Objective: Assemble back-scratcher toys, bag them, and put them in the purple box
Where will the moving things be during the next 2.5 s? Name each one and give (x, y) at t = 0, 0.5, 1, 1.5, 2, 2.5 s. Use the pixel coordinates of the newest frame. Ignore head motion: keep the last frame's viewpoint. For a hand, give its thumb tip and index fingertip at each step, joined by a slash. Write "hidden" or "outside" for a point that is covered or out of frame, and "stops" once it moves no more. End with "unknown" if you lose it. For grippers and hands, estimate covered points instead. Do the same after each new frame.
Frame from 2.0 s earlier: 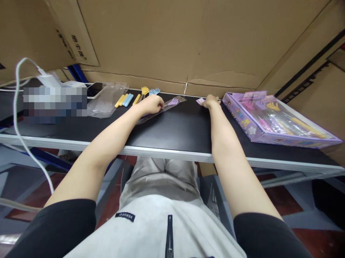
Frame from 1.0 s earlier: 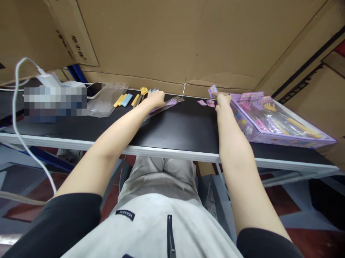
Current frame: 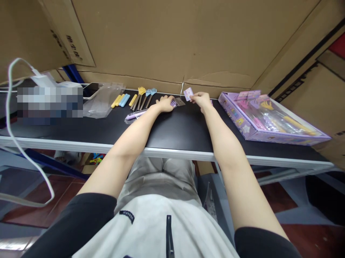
small purple header card: (188, 94) (182, 98) (185, 96) (183, 95) (183, 99) (182, 99)
right hand: (188, 99)/(192, 98) (185, 101)/(184, 101) (187, 98)/(189, 95) (184, 99)/(187, 94) (187, 101)/(188, 95) (185, 100)/(184, 98)

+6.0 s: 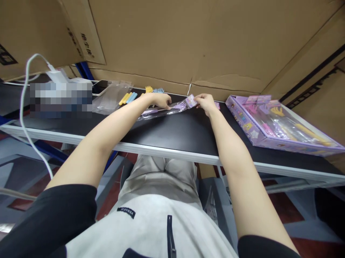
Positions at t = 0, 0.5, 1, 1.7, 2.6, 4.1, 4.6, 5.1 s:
purple back-scratcher in clear bag: (164, 111) (172, 88) (160, 87) (163, 89) (166, 91) hidden hidden (268, 119)
small purple header card: (191, 101) (164, 49) (135, 65) (134, 76) (142, 74) hidden hidden (262, 99)
left hand: (169, 110)/(170, 106) (173, 86)/(167, 80) (158, 80)/(150, 80) (150, 77)/(152, 83) (160, 82)/(158, 83) (175, 104)/(176, 105) (176, 108)/(176, 110) (176, 111)/(176, 113)
right hand: (194, 101)/(194, 100) (184, 87)/(189, 88) (171, 107)/(176, 101) (184, 98)/(185, 96) (181, 96)/(183, 92) unknown

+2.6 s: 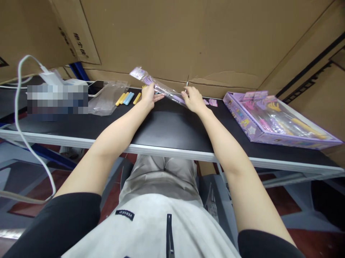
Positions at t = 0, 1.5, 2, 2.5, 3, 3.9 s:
purple back-scratcher in clear bag: (163, 90) hidden hidden (265, 115) (272, 113) (272, 113)
small purple header card: (137, 73) hidden hidden (259, 95) stops
blue claw with telescopic shaft: (152, 101) (152, 101) (152, 101) (152, 101) (158, 89) (164, 99)
left hand: (156, 80)/(155, 82) (173, 102)/(174, 103) (174, 107)/(173, 108) (173, 109)/(174, 112) (159, 99)/(159, 98) (157, 102)/(154, 102)

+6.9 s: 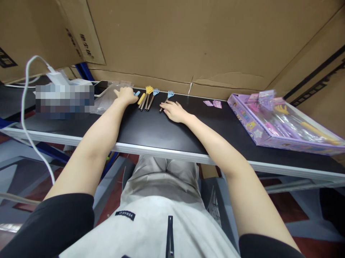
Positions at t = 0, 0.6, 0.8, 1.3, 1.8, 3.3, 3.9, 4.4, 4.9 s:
blue claw with telescopic shaft: (167, 100) (181, 107) (186, 108) (184, 107) (183, 104) (188, 100) (190, 100) (189, 99) (189, 97)
blue handle grip: (136, 95) (159, 103) (159, 104) (159, 103) (160, 98) (162, 96) (169, 97) (163, 95) (164, 94)
left hand: (139, 97)/(134, 96) (156, 103)/(155, 103) (153, 104)/(155, 105) (153, 103)/(155, 103) (157, 100)/(154, 99) (157, 98)/(158, 96) (164, 98)/(165, 97) (158, 96)/(158, 95) (159, 96)/(161, 93)
right hand: (166, 110)/(159, 106) (178, 108)/(176, 105) (182, 108)/(180, 109) (182, 106)/(179, 107) (182, 105)/(179, 104) (180, 100)/(180, 102) (178, 100)/(178, 100) (184, 100)/(184, 101) (186, 96)/(185, 99)

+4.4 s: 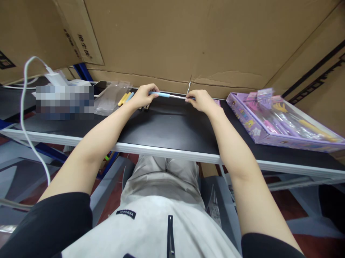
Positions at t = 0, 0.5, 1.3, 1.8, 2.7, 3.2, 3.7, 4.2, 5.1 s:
blue claw with telescopic shaft: (188, 98) (188, 96) (188, 94) (176, 96) (175, 97) (175, 97) (175, 97) (176, 96) (196, 94)
blue handle grip: (162, 95) (163, 93) (169, 101) (170, 104) (172, 109) (172, 109) (172, 109) (172, 108) (177, 100)
left hand: (156, 95)/(157, 94) (158, 95)/(159, 93) (165, 103)/(166, 102) (172, 109)/(172, 102) (164, 105)/(163, 107) (164, 106)/(163, 107) (164, 106)/(164, 107) (175, 108)/(169, 108) (175, 104)/(176, 102)
right hand: (182, 100)/(183, 100) (185, 95)/(183, 98) (188, 96)/(184, 95) (186, 110)/(185, 106) (187, 110)/(184, 107) (186, 110)/(185, 107) (187, 110)/(184, 107) (186, 110)/(184, 108) (192, 86)/(194, 84)

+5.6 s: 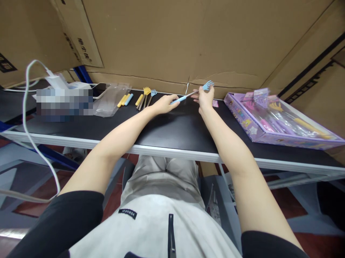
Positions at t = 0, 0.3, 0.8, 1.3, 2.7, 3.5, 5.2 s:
blue claw with telescopic shaft: (198, 90) (198, 90) (191, 90) (192, 89) (199, 84) (195, 85) (191, 87)
blue handle grip: (178, 100) (178, 102) (169, 109) (164, 114) (160, 91) (162, 90) (158, 91)
left hand: (179, 103)/(178, 105) (179, 105)/(178, 106) (179, 104)/(178, 106) (179, 101)/(180, 104) (163, 93)/(159, 94) (164, 93)/(161, 95) (157, 91)/(156, 92)
right hand: (199, 83)/(206, 81) (195, 87)/(204, 80) (184, 89)/(193, 78) (190, 84)/(198, 77) (219, 67)/(212, 79) (217, 72)/(205, 84) unknown

